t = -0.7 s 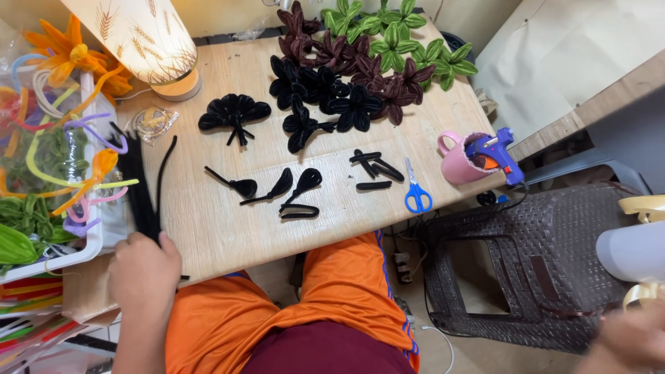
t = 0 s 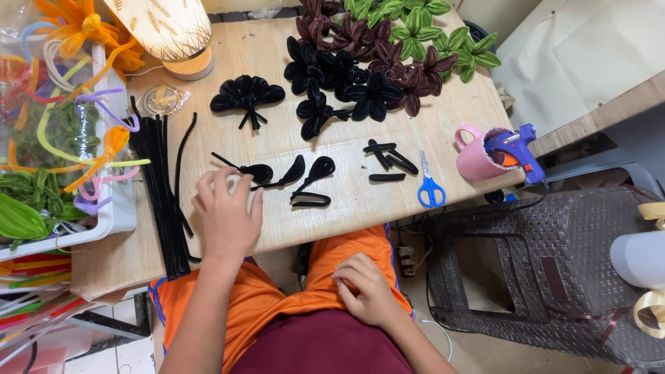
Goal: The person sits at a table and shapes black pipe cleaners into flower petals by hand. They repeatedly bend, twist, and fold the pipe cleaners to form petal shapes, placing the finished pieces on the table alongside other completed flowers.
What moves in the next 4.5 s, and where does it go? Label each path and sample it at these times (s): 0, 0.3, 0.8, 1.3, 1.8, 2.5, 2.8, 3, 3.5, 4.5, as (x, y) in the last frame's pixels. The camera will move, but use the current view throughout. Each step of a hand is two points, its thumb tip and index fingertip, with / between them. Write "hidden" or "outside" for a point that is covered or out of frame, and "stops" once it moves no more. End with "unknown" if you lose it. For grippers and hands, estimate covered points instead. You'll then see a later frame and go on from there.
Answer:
small bunch of black pipe cleaners: (161, 195) (158, 179) (153, 182) (157, 185) (156, 183) (167, 183) (156, 195) stops
long black pipe cleaner: hidden hidden hidden hidden hidden hidden hidden (213, 225) (270, 209) (320, 231)
left hand: (260, 191)/(251, 181) (201, 193)/(191, 178) (173, 202)/(158, 184) (179, 198)/(160, 196) (165, 191)/(151, 193) (168, 180)/(156, 183) (155, 170)/(167, 160) (206, 173)/(201, 169) (263, 187)/(275, 191) (301, 226)/(309, 207)
right hand: (337, 280)/(333, 279) (332, 269)/(331, 271) (331, 269)/(329, 270) (328, 266)/(326, 267) (326, 267)/(324, 268) (323, 268)/(320, 267) (324, 267)/(319, 267) (301, 274)/(300, 256) (319, 265)/(304, 257) (325, 232)/(312, 249)

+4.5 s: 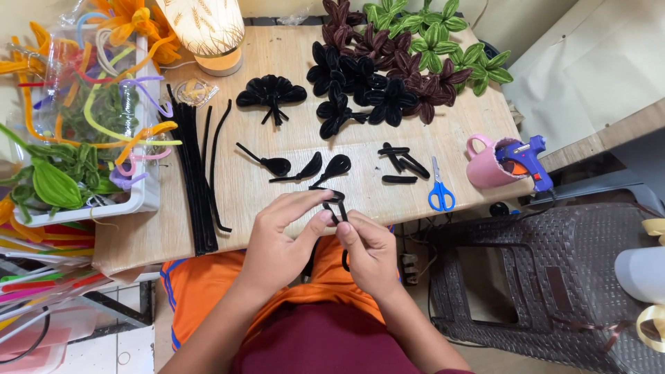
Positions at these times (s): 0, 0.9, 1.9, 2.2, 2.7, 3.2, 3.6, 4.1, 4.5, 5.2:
long black pipe cleaner: (341, 220) (315, 220) (318, 213) (322, 238) (316, 226) (313, 211) (282, 200) (300, 219) (308, 214) (315, 214)
short folded black pipe cleaner: (330, 194) (330, 194) (330, 212) (340, 219) (331, 228) (331, 234) (316, 239) (318, 260) (324, 250) (343, 266)
short folded black pipe cleaner: (394, 158) (394, 158) (394, 158) (394, 158) (394, 158) (394, 158) (394, 158) (395, 154) (387, 160) (330, 218)
left hand: (324, 213)/(333, 196) (304, 184)/(314, 186) (323, 214)/(329, 210) (328, 204)/(332, 200) (312, 188)/(314, 184) (300, 180)/(304, 176) (255, 162)/(259, 158) (282, 180)/(289, 176) (290, 172)/(297, 167) (291, 175)/(300, 172)
right hand: (344, 222)/(331, 238) (334, 244)/(330, 272) (337, 221)/(340, 223) (337, 224)/(337, 220) (335, 232)/(330, 234) (322, 232)/(309, 218) (331, 236)/(324, 233) (406, 149)/(407, 144) (406, 151)/(399, 147) (331, 215)/(328, 209)

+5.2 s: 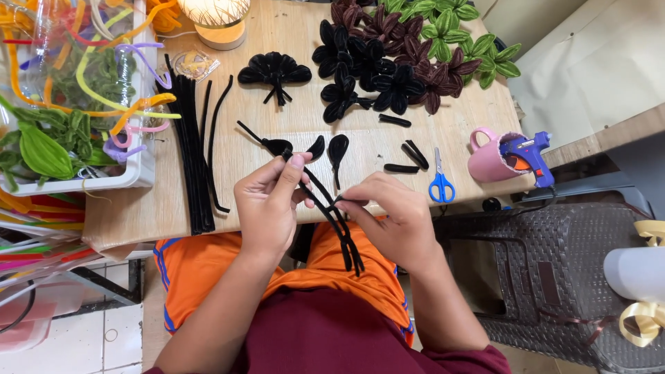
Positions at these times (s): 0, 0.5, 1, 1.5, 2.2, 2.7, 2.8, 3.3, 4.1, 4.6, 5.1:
long black pipe cleaner: (322, 199) (310, 190) (303, 189) (300, 183) (308, 179) (320, 195) (320, 195) (311, 198) (299, 169) (283, 175) (281, 185)
short folded black pipe cleaner: (350, 252) (344, 244) hidden hidden hidden (354, 244) (359, 230) hidden hidden hidden hidden
short folded black pipe cleaner: (339, 204) (340, 235) hidden hidden hidden (362, 234) (365, 231) hidden hidden hidden hidden
left hand: (300, 158)/(309, 155) (279, 147)/(290, 142) (266, 140)/(275, 134) (343, 215)/(342, 209) (348, 218)/(350, 225) (348, 223)/(352, 220) (349, 220)/(356, 216) (344, 219)/(345, 215) (277, 194)/(280, 184) (311, 211)/(310, 186) (312, 210)/(309, 183)
right hand: (340, 201)/(338, 195) (336, 222)/(337, 222) (332, 226)/(336, 242) (348, 220)/(348, 219) (354, 228)/(355, 261) (365, 241)/(356, 208) (356, 237)/(354, 215) (344, 224)/(338, 237) (330, 177)/(331, 184) (319, 190)/(318, 189) (320, 182)/(319, 180)

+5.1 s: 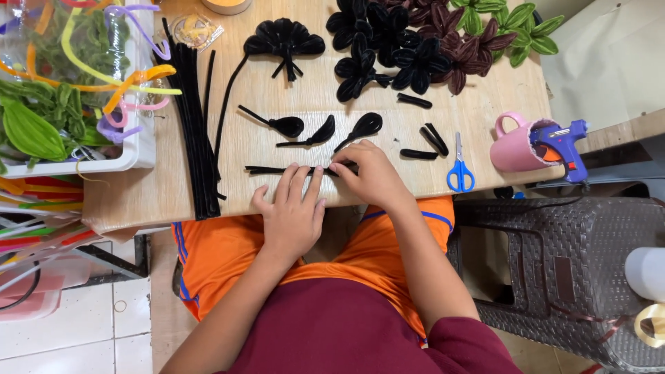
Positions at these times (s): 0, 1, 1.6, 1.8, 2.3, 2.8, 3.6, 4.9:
long black pipe cleaner: (291, 170) (286, 184) (288, 184) (289, 184) (288, 185) (286, 185) (284, 187) (286, 180)
left hand: (323, 198)/(321, 169) (331, 196)/(317, 169) (336, 208)/(333, 177) (334, 209)/(331, 176) (333, 208)/(330, 185) (331, 208)/(331, 184) (330, 208)/(331, 168) (333, 177)/(335, 168)
right hand: (332, 168)/(331, 166) (331, 165)/(333, 166) (348, 176)/(354, 175) (348, 180)/(349, 179) (353, 187)/(347, 182) (347, 177)/(342, 176) (348, 194)/(337, 189) (355, 184)/(346, 181)

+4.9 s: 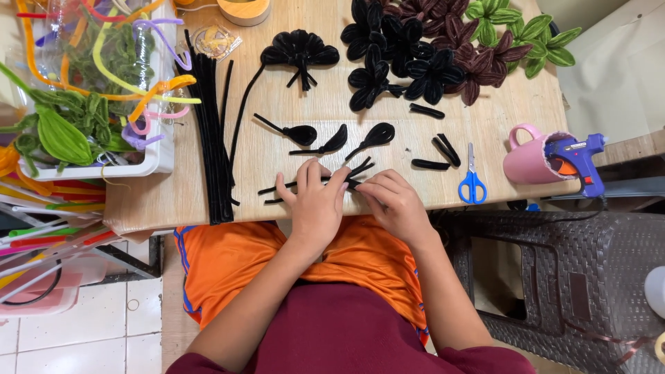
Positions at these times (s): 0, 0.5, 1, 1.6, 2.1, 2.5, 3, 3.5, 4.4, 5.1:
short folded black pipe cleaner: (357, 169) (358, 179) (358, 172) (346, 159) (346, 159) (347, 159) (346, 158) (346, 158) (347, 158) (348, 188)
left hand: (343, 184)/(345, 175) (341, 190)/(346, 193) (347, 205)/(347, 180) (350, 210)/(347, 180) (353, 210)/(348, 179) (352, 210)/(351, 180) (350, 210)/(350, 177) (357, 215)/(352, 173) (345, 215)/(351, 175) (333, 196)/(342, 191)
right hand: (364, 192)/(355, 189) (367, 187)/(363, 184) (361, 182)/(360, 179) (354, 179)/(352, 169) (372, 181)/(365, 178) (374, 176)/(371, 174) (365, 163)/(371, 172) (372, 185)/(370, 181) (363, 182)/(359, 170) (355, 192)/(348, 186)

